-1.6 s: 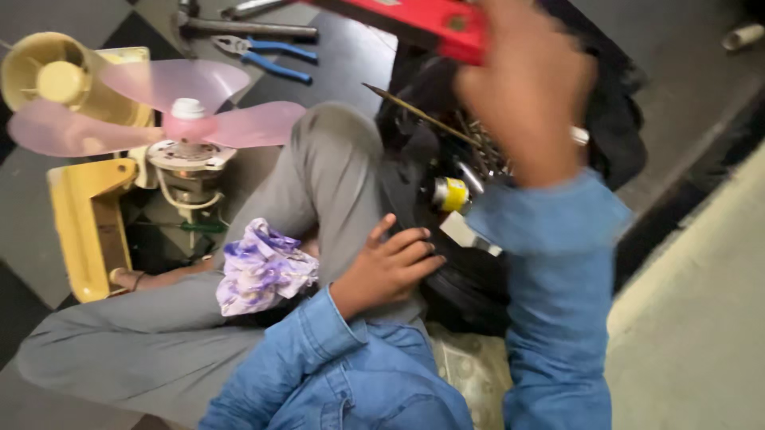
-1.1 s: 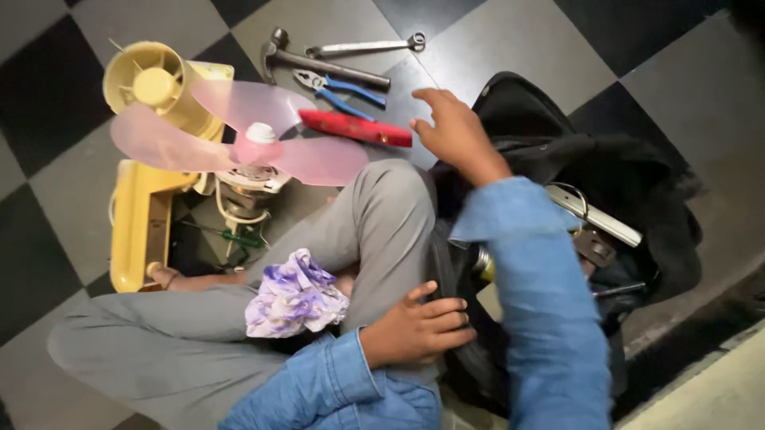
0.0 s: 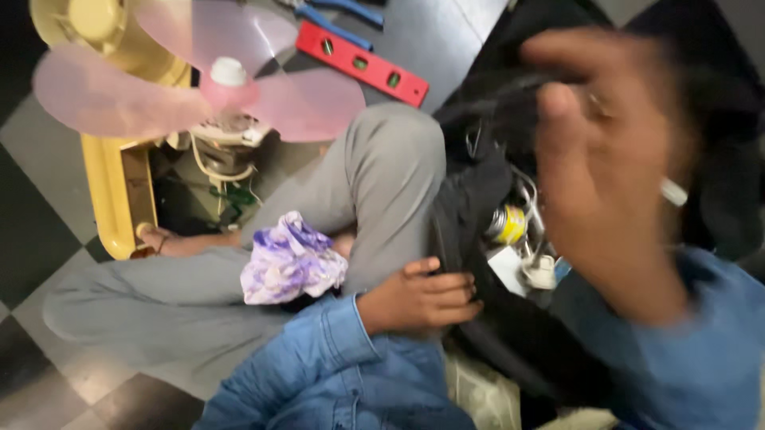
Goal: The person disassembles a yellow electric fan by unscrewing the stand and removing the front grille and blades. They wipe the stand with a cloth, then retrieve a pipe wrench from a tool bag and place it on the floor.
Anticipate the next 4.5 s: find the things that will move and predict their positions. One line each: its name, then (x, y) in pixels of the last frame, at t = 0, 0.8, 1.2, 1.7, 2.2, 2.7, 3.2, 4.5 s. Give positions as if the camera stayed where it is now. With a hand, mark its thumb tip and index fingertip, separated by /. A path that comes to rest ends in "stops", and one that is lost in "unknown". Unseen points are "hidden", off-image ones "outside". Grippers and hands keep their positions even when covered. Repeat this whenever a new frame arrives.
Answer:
long pointed metal rod: hidden hidden (353, 30) (387, 42) stops
white plastic strip: (672, 191) (672, 191) (672, 191) (672, 191) (672, 191) (643, 234) (663, 197) (511, 127)
beige cylinder with red cap: hidden hidden hidden hidden hidden hidden (600, 184) (363, 39)
white cable with yellow tip: hidden (555, 188) (555, 188) (555, 188) (555, 188) (555, 188) (586, 214) (480, 120)
left hand: (455, 302)/(478, 302) (428, 327)/(427, 324) (428, 313)/(440, 306) (431, 321)/(436, 315) (439, 320)/(469, 317) (439, 313)/(470, 309) (442, 309)/(479, 310) (383, 50)/(362, 39)
right hand: (436, 210)/(422, 202) outside (419, 3)/outside (440, 19)/(450, 15) (539, 186)/(543, 179) (551, 195)/(567, 155) (601, 190)/(630, 194) (501, 140)/(496, 121)

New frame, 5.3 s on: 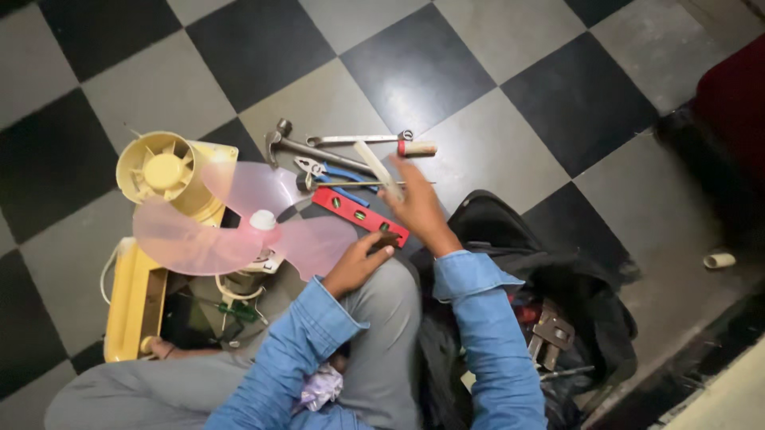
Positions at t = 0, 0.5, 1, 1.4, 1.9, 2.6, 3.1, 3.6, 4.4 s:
white plastic strip: (378, 170) (358, 195) stops
steel tube spanner with long drill bits: hidden hidden hidden (495, 315) (495, 307) outside (509, 305) (450, 266) (441, 253)
left hand: (390, 253)/(396, 241) (473, 343)/(488, 311) (438, 370)/(434, 363) (452, 370)/(448, 366) (454, 369)/(448, 364) (454, 359)/(467, 357) (355, 300)/(395, 270) (336, 201)/(361, 196) (328, 209)/(337, 211)
right hand: (383, 185)/(393, 151) (480, 369)/(514, 319) (488, 343)/(515, 316) (483, 340)/(515, 325) (498, 329)/(520, 301) outside (548, 320)/(572, 295) (456, 280)/(473, 261) (420, 257)/(435, 233)

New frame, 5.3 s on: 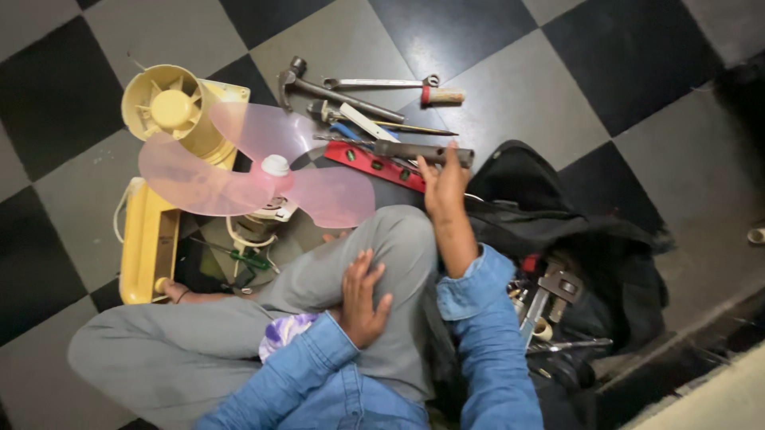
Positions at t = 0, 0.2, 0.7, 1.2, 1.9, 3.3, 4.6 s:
pipe wrench with blue handle: (544, 301) (544, 301) (544, 301) (544, 301) (570, 315) (304, 292) (277, 316)
left hand: (390, 295)/(381, 265) (386, 301)/(380, 272) (386, 299)/(380, 271) (389, 304)/(383, 277) (394, 302)/(389, 276) (300, 329)/(312, 312) (283, 358)/(288, 337)
right hand: (452, 147)/(446, 144) (432, 159)/(423, 156) (505, 286)/(520, 270) (482, 292)/(492, 269) (542, 311)/(600, 315) (316, 294)/(325, 292) (279, 300)/(299, 277)

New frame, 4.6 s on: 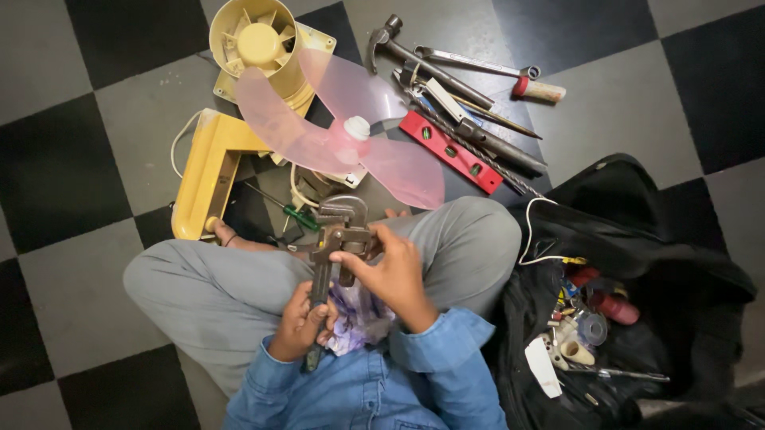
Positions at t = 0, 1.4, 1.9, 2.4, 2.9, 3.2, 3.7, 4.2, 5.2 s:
pipe wrench with blue handle: (327, 265) (334, 266) (351, 258) (348, 234) (344, 234) (346, 235) (349, 230) stops
left hand: (323, 307)/(328, 288) (329, 308)/(340, 286) (344, 290)/(350, 265) (345, 271)/(359, 247) (348, 272)/(361, 248) (364, 275)/(363, 247) (367, 269)/(364, 247) (370, 268)/(367, 247) (364, 268)/(361, 250)
right hand: (343, 250)/(363, 231) (362, 250)/(346, 234) (360, 260)/(373, 237) (354, 237)/(367, 213) (353, 236)/(365, 209) (348, 233)/(369, 212) (355, 230)/(363, 198) (386, 221)/(372, 207) (356, 261)/(353, 238)

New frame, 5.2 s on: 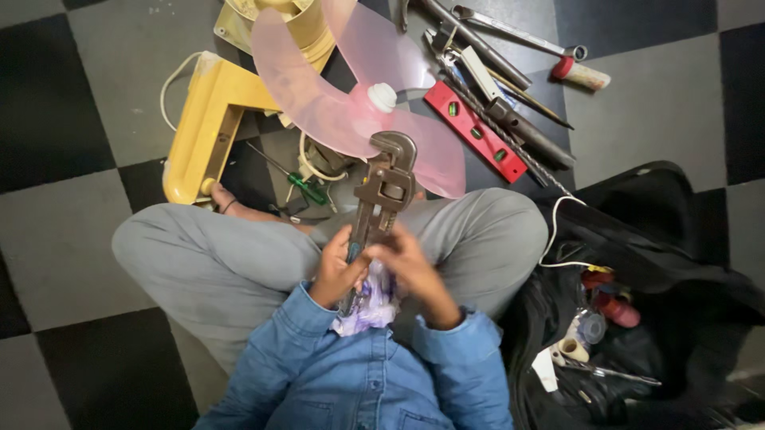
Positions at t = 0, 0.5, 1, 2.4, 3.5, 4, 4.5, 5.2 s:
pipe wrench with blue handle: (372, 209) (382, 203) (380, 202) (384, 213) (380, 215) (375, 211) (370, 203) (347, 202)
left hand: (374, 251)/(371, 232) (359, 253)/(352, 215) (366, 273)/(342, 238) (374, 277)/(367, 275) (374, 285)/(368, 278) (374, 283)/(367, 278) (348, 270)/(342, 256) (294, 259)/(297, 231)
right hand: (370, 246)/(368, 220) (360, 233)/(353, 227) (353, 228)/(354, 225) (395, 222)/(393, 231) (390, 226)/(387, 225) (382, 220)/(385, 228) (375, 221)/(402, 238) (353, 218)/(374, 250)

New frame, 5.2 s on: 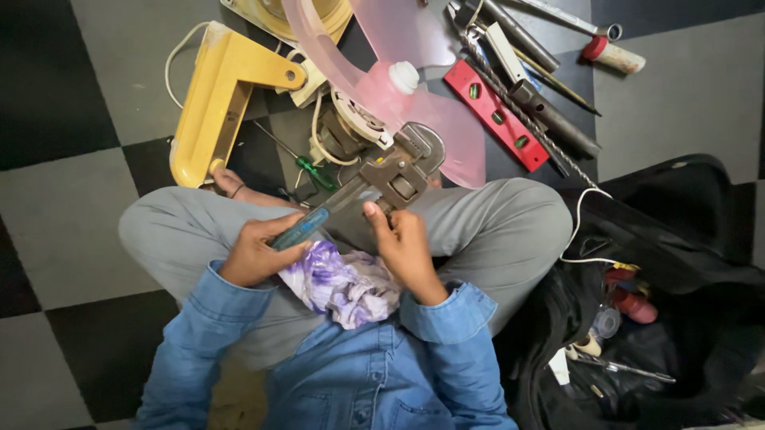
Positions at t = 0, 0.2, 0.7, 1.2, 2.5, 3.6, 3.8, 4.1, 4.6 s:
pipe wrench with blue handle: (361, 191) (363, 198) (400, 239) (559, 71) hidden hidden hidden hidden hidden
small tin with yellow label: hidden hidden hidden hidden (578, 266) (571, 192) (467, 215) stops
red tape roll: (619, 276) (619, 276) (619, 276) (619, 276) (619, 276) (619, 276) (619, 276) (659, 293) hidden
left hand: (306, 250)/(310, 220) (319, 261)/(318, 231) (366, 298)/(359, 272) (418, 282)/(422, 264) (534, 363)/(550, 325) (540, 327)/(531, 318) (539, 329)/(532, 321) (534, 325)/(527, 321) (525, 319)/(519, 315)
right hand: (368, 208)/(389, 241) (377, 214)/(389, 244) (383, 245)/(394, 225) (551, 24)/(549, 34) (623, 288)/(660, 274) (732, 316)/(756, 314) (634, 281)/(668, 274) (645, 294)/(660, 279) outside

